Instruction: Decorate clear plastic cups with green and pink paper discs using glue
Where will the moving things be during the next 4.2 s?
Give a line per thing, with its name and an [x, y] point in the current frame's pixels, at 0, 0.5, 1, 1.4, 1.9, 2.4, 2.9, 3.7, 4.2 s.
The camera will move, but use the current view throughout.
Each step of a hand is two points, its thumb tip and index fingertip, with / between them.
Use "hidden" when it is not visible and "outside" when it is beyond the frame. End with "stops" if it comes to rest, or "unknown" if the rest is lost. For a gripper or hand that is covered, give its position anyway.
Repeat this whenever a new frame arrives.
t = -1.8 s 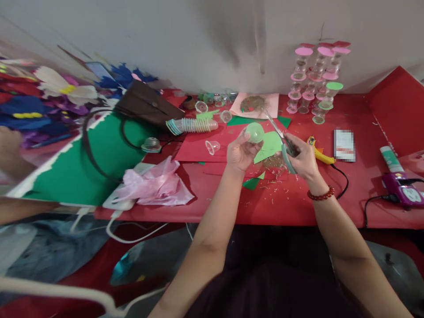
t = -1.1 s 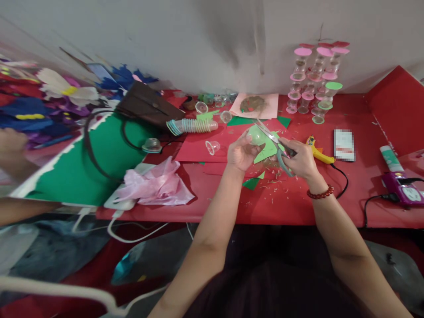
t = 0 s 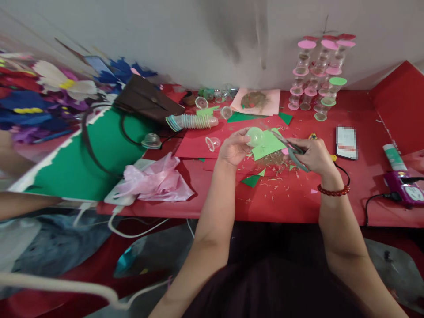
clear plastic cup with green paper disc: [254, 138] [263, 136] [278, 147] [275, 139] [274, 139] [275, 138] [276, 136] [276, 137] [278, 139]
gray-green handled scissors: [292, 150] [275, 159] [276, 163] stops
left hand: [251, 137]/[253, 130] [260, 134]/[260, 127] [279, 148]/[277, 138] [273, 139]/[267, 132] [275, 139]/[270, 132] [271, 137]/[269, 128] [270, 136]/[270, 125] [272, 139]/[271, 133] [268, 128]/[274, 136]
right hand: [286, 151]/[282, 145] [277, 162]/[279, 161] [285, 133]/[285, 144] [272, 140]/[277, 139] [278, 143]/[279, 147] [282, 142]/[280, 141] [283, 142]/[281, 140] [283, 142]/[282, 141] [285, 138]/[285, 145]

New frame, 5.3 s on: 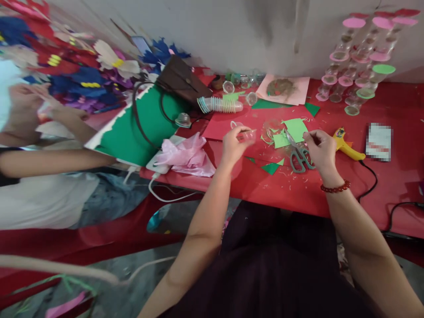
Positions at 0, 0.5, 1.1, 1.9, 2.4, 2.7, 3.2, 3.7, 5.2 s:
clear plastic cup with green paper disc: [246, 136] [248, 138] [246, 138] [265, 129] [291, 137] [264, 138] [246, 142] stops
clear plastic cup: [236, 126] [236, 126] [236, 126] [236, 126] [236, 126] [236, 126] [236, 127] [304, 128] [302, 133]
left hand: [257, 140]/[252, 131] [240, 136]/[236, 136] [250, 140]/[248, 133] [266, 124]/[271, 119] [292, 128]/[297, 128] [272, 138]/[267, 132] [240, 129]/[236, 133] [298, 129]/[294, 133] [297, 132]/[288, 138]
right hand: [304, 133]/[303, 140] [298, 142]/[300, 148] [303, 139]/[301, 144] [296, 146]/[297, 140] [288, 145]/[288, 129] [292, 144]/[292, 128] [296, 142]/[294, 134] [295, 136]/[303, 116] [293, 138]/[300, 125]

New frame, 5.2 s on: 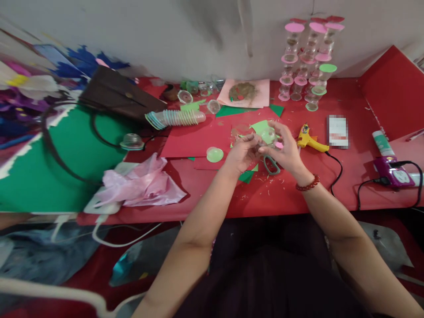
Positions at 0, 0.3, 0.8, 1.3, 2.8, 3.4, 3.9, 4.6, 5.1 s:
clear plastic cup: [268, 136] [273, 140] [269, 140] [271, 141] [269, 145] [268, 145] [269, 143] [270, 144] [272, 142]
left hand: [264, 135]/[257, 142] [275, 142]/[264, 133] [268, 138]/[268, 141] [271, 140]/[269, 140] [264, 143]/[268, 147] [261, 141]/[266, 147] [264, 138]/[264, 142] [263, 142]/[269, 145] [265, 138]/[268, 141]
right hand: [261, 142]/[266, 128] [270, 147]/[264, 133] [266, 148]/[261, 136] [267, 148]/[263, 135] [264, 152]/[262, 140] [264, 152]/[261, 140] [265, 151]/[263, 138] [266, 151]/[263, 140] [262, 150]/[266, 138]

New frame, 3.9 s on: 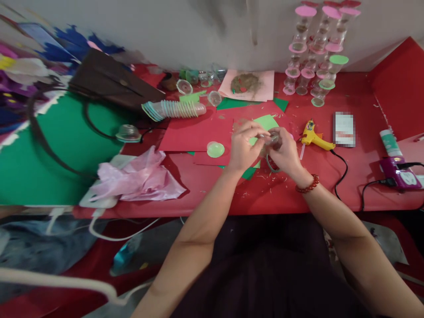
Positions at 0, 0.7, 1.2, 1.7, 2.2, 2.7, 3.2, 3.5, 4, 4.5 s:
clear plastic cup: [274, 140] [274, 141] [277, 138] [277, 140] [275, 138] [265, 130] [265, 131] [265, 131] [263, 135] [263, 130]
left hand: [268, 134]/[269, 138] [268, 138]/[273, 141] [270, 134]/[272, 137] [253, 121]/[252, 125] [260, 130]/[261, 126] [259, 125]/[262, 124] [260, 121]/[267, 126] [261, 121]/[266, 127] [270, 129]/[262, 128] [269, 132]/[262, 124]
right hand: [269, 148]/[267, 134] [269, 148]/[267, 136] [265, 146]/[271, 133] [266, 146]/[270, 133] [266, 145]/[268, 132] [263, 141]/[268, 129] [267, 138]/[264, 139] [268, 138]/[264, 140] [273, 133]/[271, 137] [281, 124]/[280, 136]

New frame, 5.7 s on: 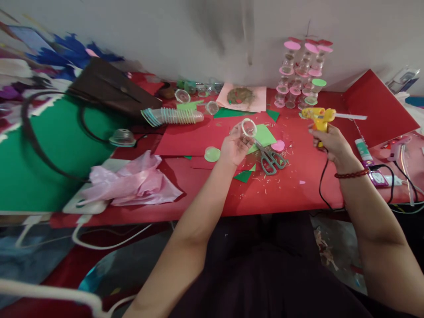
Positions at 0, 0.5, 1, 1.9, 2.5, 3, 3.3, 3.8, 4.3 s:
clear plastic cup: [248, 130] [250, 131] [256, 137] [256, 138] [255, 138] [256, 139] [256, 139] [255, 138] [253, 137]
yellow hot glue gun: [319, 118] [285, 130] [286, 137] [282, 140] [283, 139] [284, 137] stops
left hand: [242, 129]/[243, 119] [245, 129]/[245, 123] [249, 135]/[252, 128] [250, 132]/[254, 128] [251, 132]/[254, 128] [251, 133]/[253, 129] [250, 133]/[253, 127] [248, 133]/[253, 127] [246, 132]/[251, 127]
right hand: [309, 130]/[309, 130] [280, 138]/[275, 142] [279, 141]/[275, 151] [272, 146]/[276, 153] [271, 146]/[273, 150] [272, 145]/[275, 150] [272, 145]/[274, 149] [273, 142]/[279, 152] [274, 143]/[280, 153]

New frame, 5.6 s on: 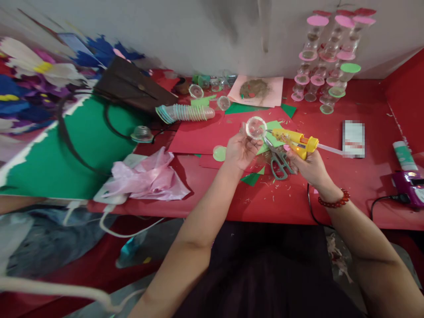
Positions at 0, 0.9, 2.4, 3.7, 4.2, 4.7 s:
yellow hot glue gun: [297, 142] [292, 146] [291, 149] [295, 144] [295, 143] [299, 141]
right hand: [282, 151]/[288, 157] [278, 155]/[275, 144] [276, 160]/[274, 149] [281, 152]/[279, 150] [281, 152]/[282, 153] [283, 149]/[285, 150]

